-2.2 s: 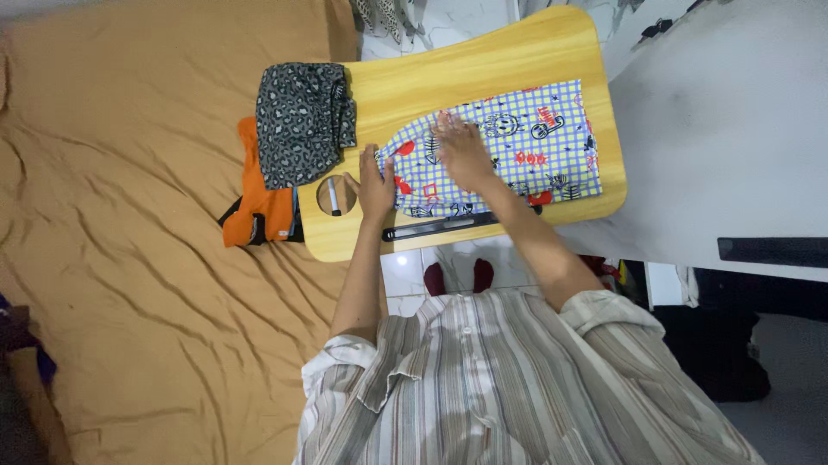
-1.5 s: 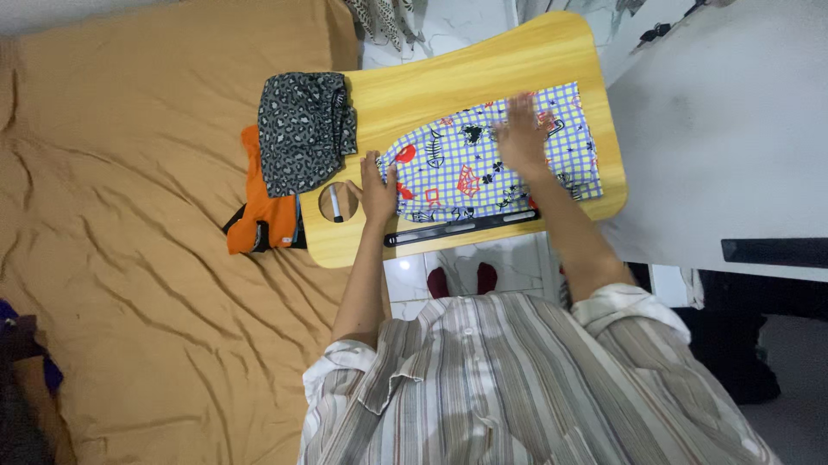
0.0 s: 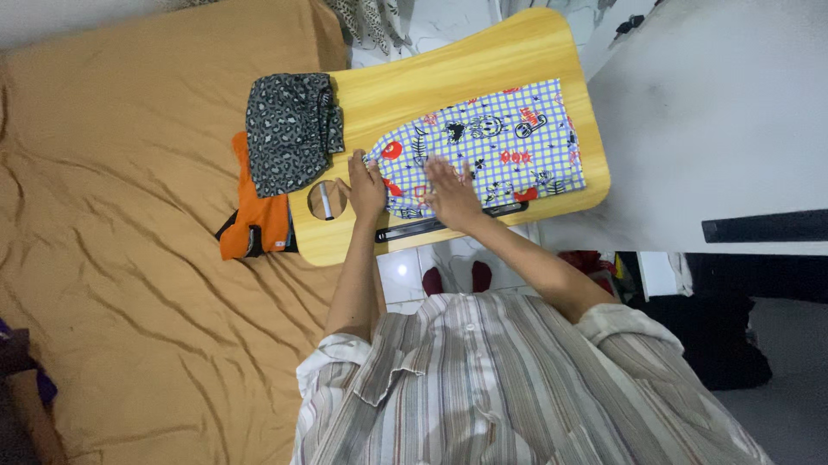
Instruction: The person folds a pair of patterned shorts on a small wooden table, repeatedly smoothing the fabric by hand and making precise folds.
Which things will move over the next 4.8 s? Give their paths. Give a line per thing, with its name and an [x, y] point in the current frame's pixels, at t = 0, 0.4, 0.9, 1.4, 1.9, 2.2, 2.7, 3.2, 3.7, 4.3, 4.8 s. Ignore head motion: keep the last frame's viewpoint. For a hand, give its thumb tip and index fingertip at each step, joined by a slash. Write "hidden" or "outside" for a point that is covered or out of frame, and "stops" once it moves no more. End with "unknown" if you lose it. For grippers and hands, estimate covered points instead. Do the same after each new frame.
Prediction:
blue and yellow checked shorts with red and black cartoon prints: [476, 152] [476, 152] [476, 152] [476, 152] [476, 152] [484, 148] [477, 124] [472, 127] [473, 120] [467, 112] [469, 110]
left hand: [373, 164]/[360, 152] [374, 165]/[360, 153] [375, 164]/[361, 151] [376, 167]/[363, 153] [388, 175]/[364, 150] [393, 205]/[391, 181] [354, 97]/[357, 96] [342, 101]/[343, 101] [374, 147]/[371, 155] [385, 162]/[365, 137] [379, 198]/[382, 184]
right hand: [428, 192]/[431, 162] [441, 152]/[435, 126] [529, 107]/[545, 80] [407, 184]/[404, 154] [544, 154]/[546, 127] [576, 182]/[572, 147] [585, 32]/[587, 32] [531, 6]/outside [554, 75]/[563, 68] [550, 111]/[550, 94] [587, 160]/[579, 144]

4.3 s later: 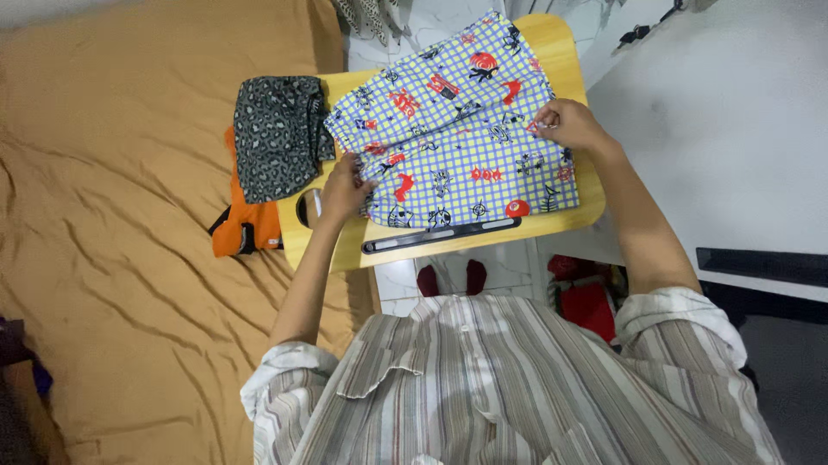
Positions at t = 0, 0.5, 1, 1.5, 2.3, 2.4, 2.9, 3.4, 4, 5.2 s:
blue and yellow checked shorts with red and black cartoon prints: [457, 136] [456, 138] [460, 157] [457, 160] [457, 160] [457, 160] [457, 160] [461, 152] [457, 154] [450, 165]
left hand: [372, 185]/[353, 159] [364, 226]/[367, 212] [369, 258]/[380, 244] [404, 203]/[389, 175] [394, 210]/[389, 191] [391, 211]/[390, 198] [382, 212]/[382, 204] [371, 197]/[354, 190] [361, 185]/[361, 190] [360, 170]/[363, 173]
right hand: [540, 136]/[540, 119] [575, 191]/[567, 174] [553, 280]/[546, 274] [448, 207]/[439, 185] [433, 212]/[429, 194] [412, 200]/[403, 179] [510, 131]/[515, 107] [557, 166]/[575, 157] [561, 124]/[572, 132] [446, 162]/[437, 156]

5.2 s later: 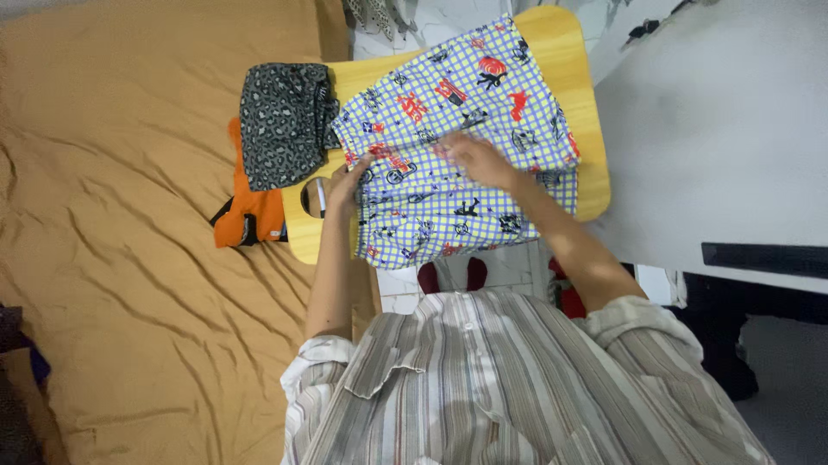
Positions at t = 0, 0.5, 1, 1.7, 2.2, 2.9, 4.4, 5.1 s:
blue and yellow checked shorts with red and black cartoon prints: [458, 155] [461, 155] [459, 161] [460, 154] [459, 137] outside [446, 125] [449, 118]
left hand: [367, 157]/[369, 161] [370, 164]/[371, 165] [366, 161]/[365, 159] [354, 164]/[360, 168] [324, 101]/[338, 107] [280, 2]/[286, 17] [365, 189]/[363, 206] [370, 188]/[352, 185]
right hand: [454, 152]/[445, 145] [533, 105]/[537, 74] [423, 146]/[408, 123] [541, 101]/[556, 101] [602, 26]/[598, 34] outside [564, 134]/[569, 130] [451, 164]/[443, 138]

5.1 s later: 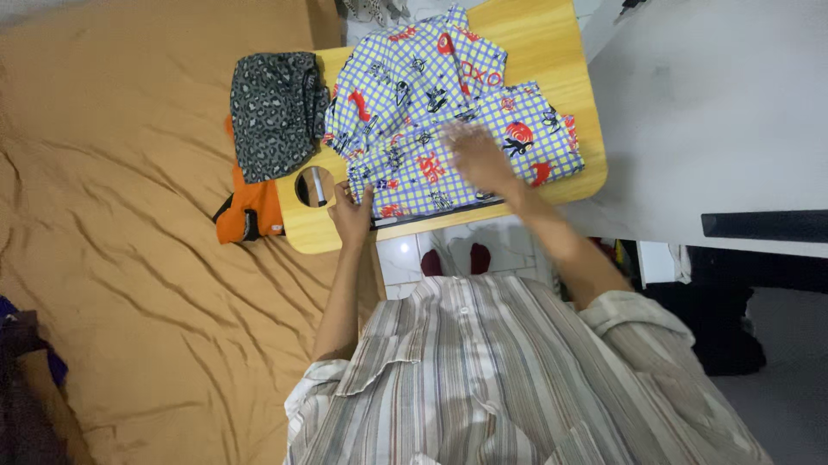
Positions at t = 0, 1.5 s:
left hand: [371, 187]/[353, 185] [385, 160]/[348, 144]
right hand: [451, 160]/[442, 135] [540, 46]/[541, 36]

